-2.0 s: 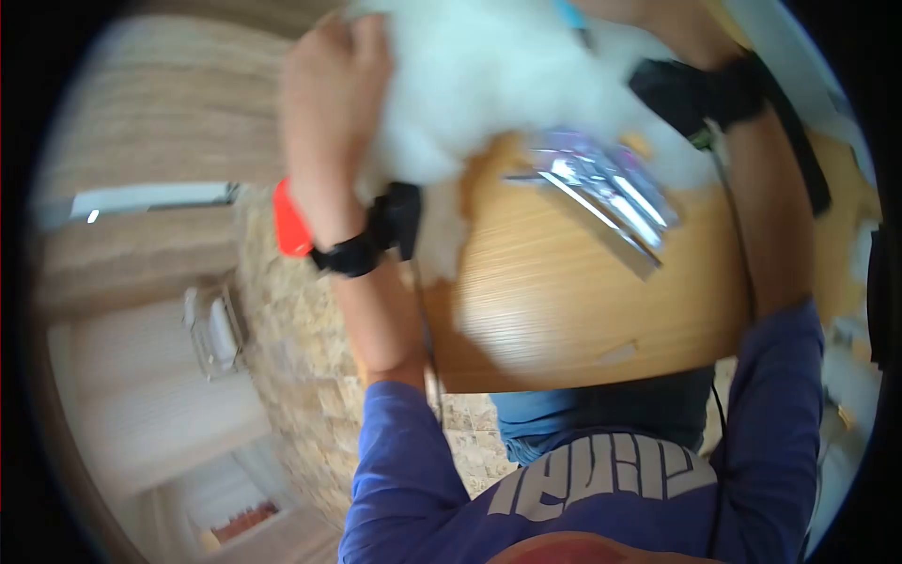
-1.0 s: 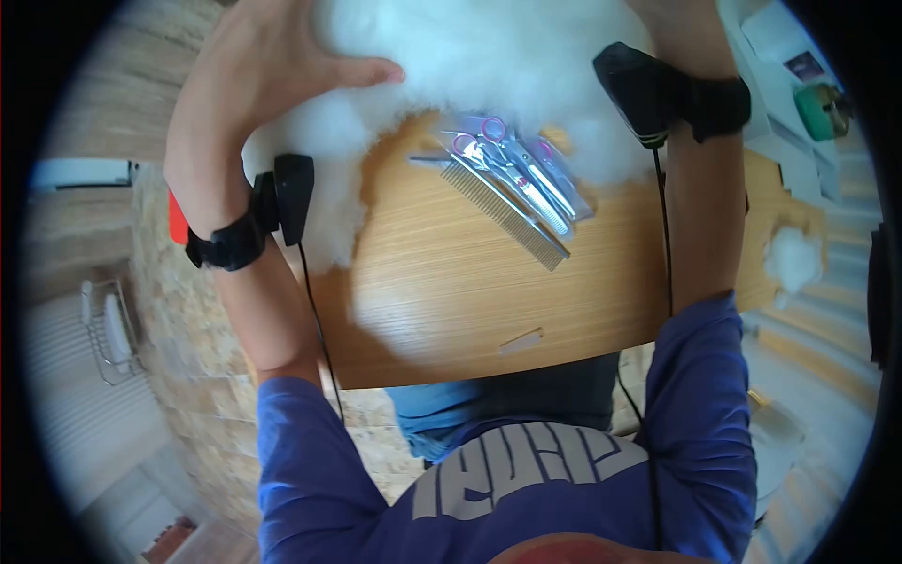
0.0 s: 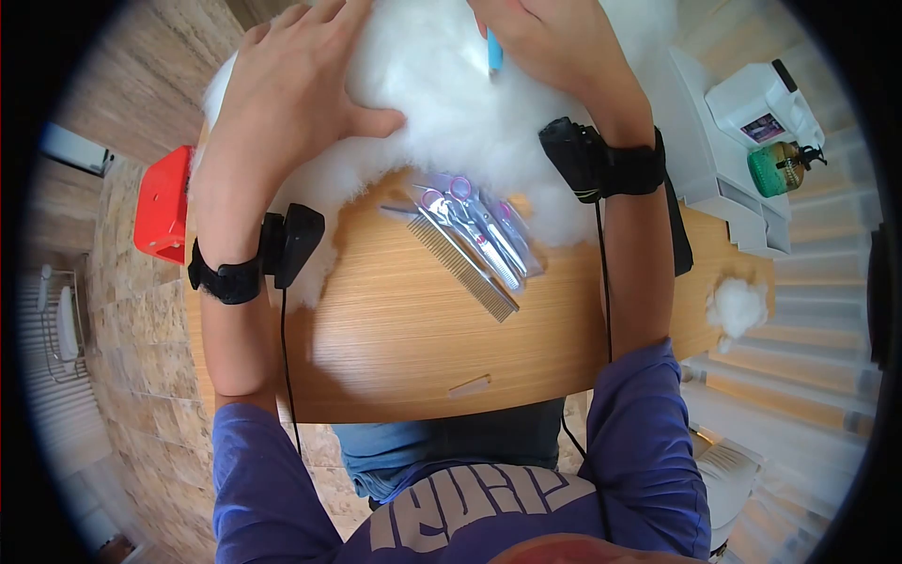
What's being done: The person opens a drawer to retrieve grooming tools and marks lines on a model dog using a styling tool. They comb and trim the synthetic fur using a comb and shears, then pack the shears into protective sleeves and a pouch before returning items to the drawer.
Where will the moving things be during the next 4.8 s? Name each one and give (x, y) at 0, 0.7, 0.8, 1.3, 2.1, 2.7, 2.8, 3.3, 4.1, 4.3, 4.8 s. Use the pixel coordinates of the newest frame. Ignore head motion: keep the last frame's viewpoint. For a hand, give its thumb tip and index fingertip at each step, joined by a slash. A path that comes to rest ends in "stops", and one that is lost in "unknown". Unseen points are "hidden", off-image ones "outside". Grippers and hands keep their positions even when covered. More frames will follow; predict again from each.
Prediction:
light blue styling pen with metal tip: (493, 42) (486, 1) (497, 8) (488, 9) (571, 16) (540, 15) (477, 1) (486, 22) (480, 17) (498, 25) outside
left hand: (381, 122)/(360, 6) (376, 102)/outside (375, 101)/outside (373, 100)/outside (375, 97)/outside (378, 102)/outside stops
right hand: outside/(495, 14) outside outside/(492, 1) (448, 2)/(507, 37) outside/(557, 19) outside/(528, 11) outside/(466, 0) (439, 10)/(478, 59) (437, 9)/(468, 55) (448, 13)/(486, 66) outside/(436, 7)

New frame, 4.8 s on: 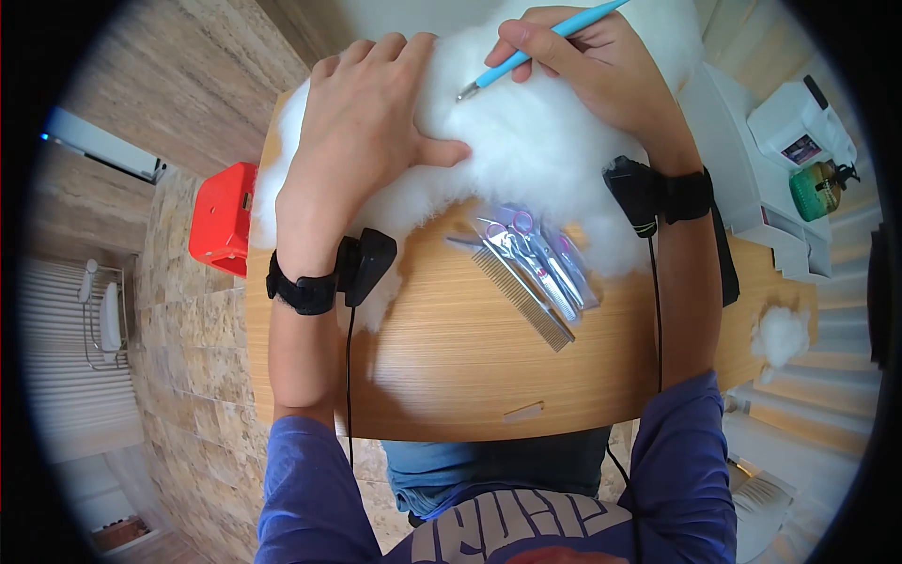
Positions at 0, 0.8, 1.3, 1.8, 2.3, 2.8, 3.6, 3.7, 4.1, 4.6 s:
light blue styling pen with metal tip: (537, 47) (562, 40) (553, 60) (568, 75) (578, 84) (584, 82) (631, 95) (625, 99) (603, 74) (602, 84)
right hand: (514, 20)/(499, 52) (540, 2)/(530, 52) (505, 49)/(545, 98) (519, 37)/(551, 102) (541, 12)/(568, 89) (547, 4)/(577, 86) (566, 27)/(624, 100) (566, 40)/(624, 110) outside/(590, 85) (568, 1)/(589, 83)

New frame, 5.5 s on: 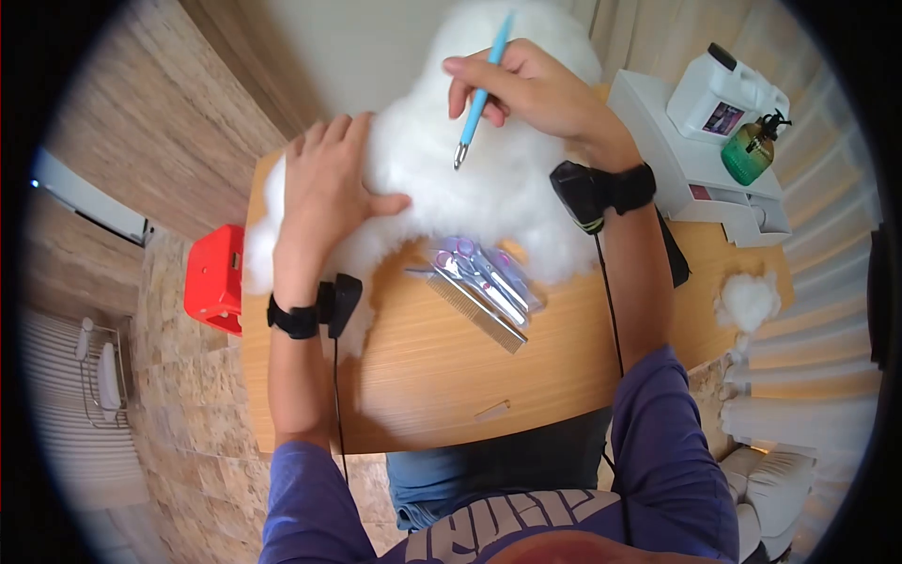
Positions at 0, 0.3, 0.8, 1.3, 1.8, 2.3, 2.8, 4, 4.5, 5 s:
light blue styling pen with metal tip: (485, 87) (567, 70) (611, 25) (589, 101) (560, 56) (609, 138) (557, 88) (689, 183) (502, 114) (589, 164)
left hand: (394, 198)/(365, 115) (396, 214)/(362, 130) (394, 222)/(359, 143) (384, 221)/(352, 140) (380, 221)/(350, 141) (379, 220)/(345, 141) stops
right hand: (443, 74)/(457, 119) (541, 61)/(535, 86) (631, 9)/(604, 22) (557, 104)/(572, 132) (567, 32)/(551, 53) (574, 131)/(592, 161) (535, 82)/(541, 109) (659, 108)/(622, 132) (510, 90)/(502, 108) (557, 143)/(580, 167)

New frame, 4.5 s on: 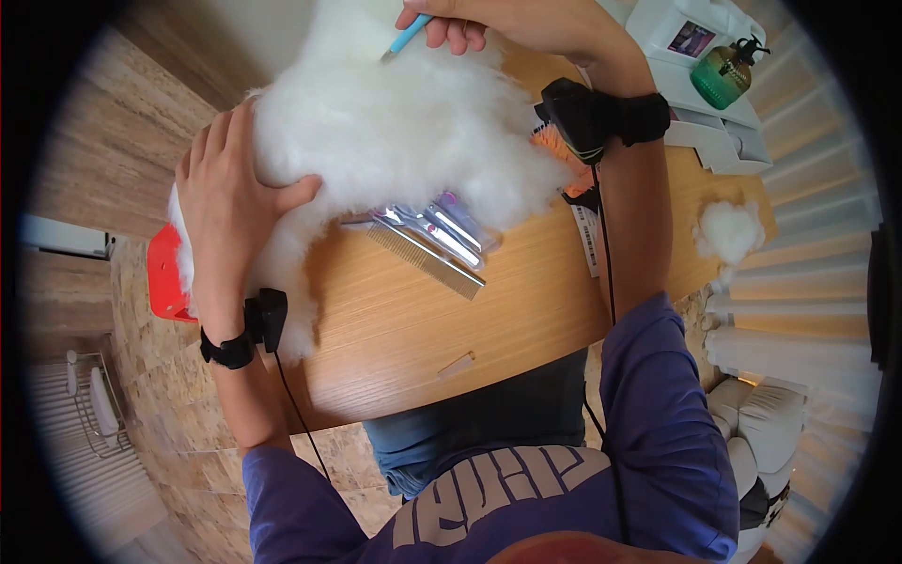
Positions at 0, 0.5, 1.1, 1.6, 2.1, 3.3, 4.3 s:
light blue styling pen with metal tip: (413, 30) (528, 73) (595, 85) (470, 87) (397, 112) (445, 134) (339, 101)
left hand: (298, 176)/(251, 105) (297, 179)/(245, 104) (299, 179)/(249, 105) (301, 178)/(254, 106) (306, 178)/(258, 108) (314, 182)/(258, 118) (315, 183)/(257, 119)
right hand: (416, 0)/(414, 24) (483, 52)/(518, 78) (623, 8)/(581, 52) (471, 12)/(458, 46) (373, 83)/(389, 97) (422, 122)/(450, 127) (336, 72)/(346, 84)

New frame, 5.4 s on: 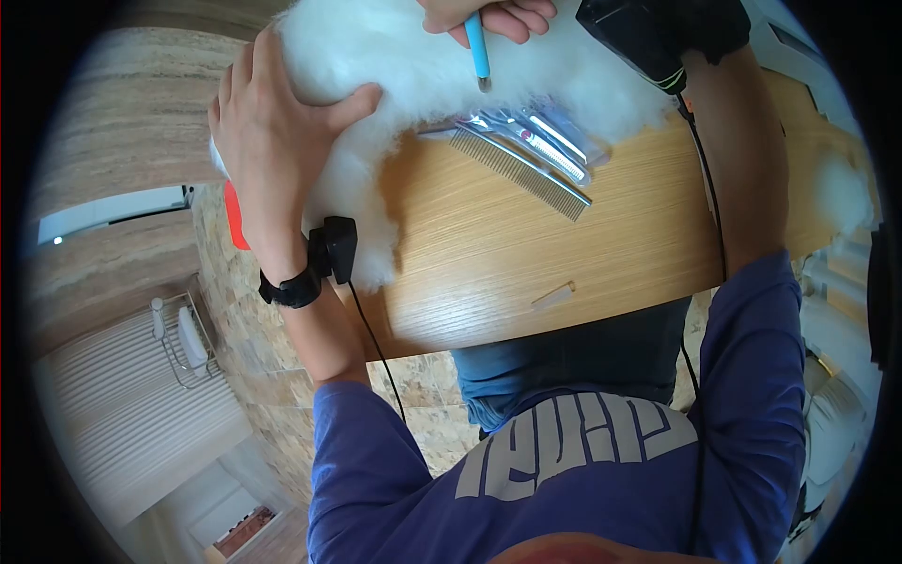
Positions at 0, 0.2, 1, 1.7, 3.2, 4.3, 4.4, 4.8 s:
light blue styling pen with metal tip: (475, 38) (488, 31) outside outside outside outside outside outside

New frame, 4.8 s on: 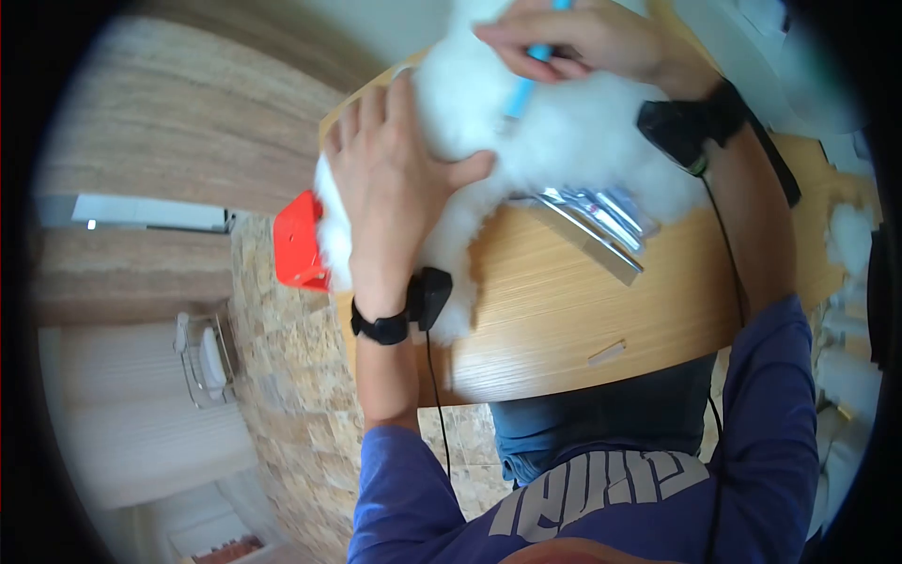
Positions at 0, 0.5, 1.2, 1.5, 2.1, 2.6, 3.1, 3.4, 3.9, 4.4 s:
light blue styling pen with metal tip: (536, 59) (529, 38) (495, 81) (528, 95) (536, 103) (453, 82) (559, 98) (481, 85) (534, 109) (472, 75)
right hand: (481, 36)/(539, 87) (476, 44)/(509, 90) (454, 47)/(491, 94) (460, 28)/(505, 88) (458, 61)/(513, 98) (448, 20)/(460, 67) (454, 34)/(517, 82) outside/(469, 60) (449, 55)/(508, 94) (442, 33)/(470, 82)

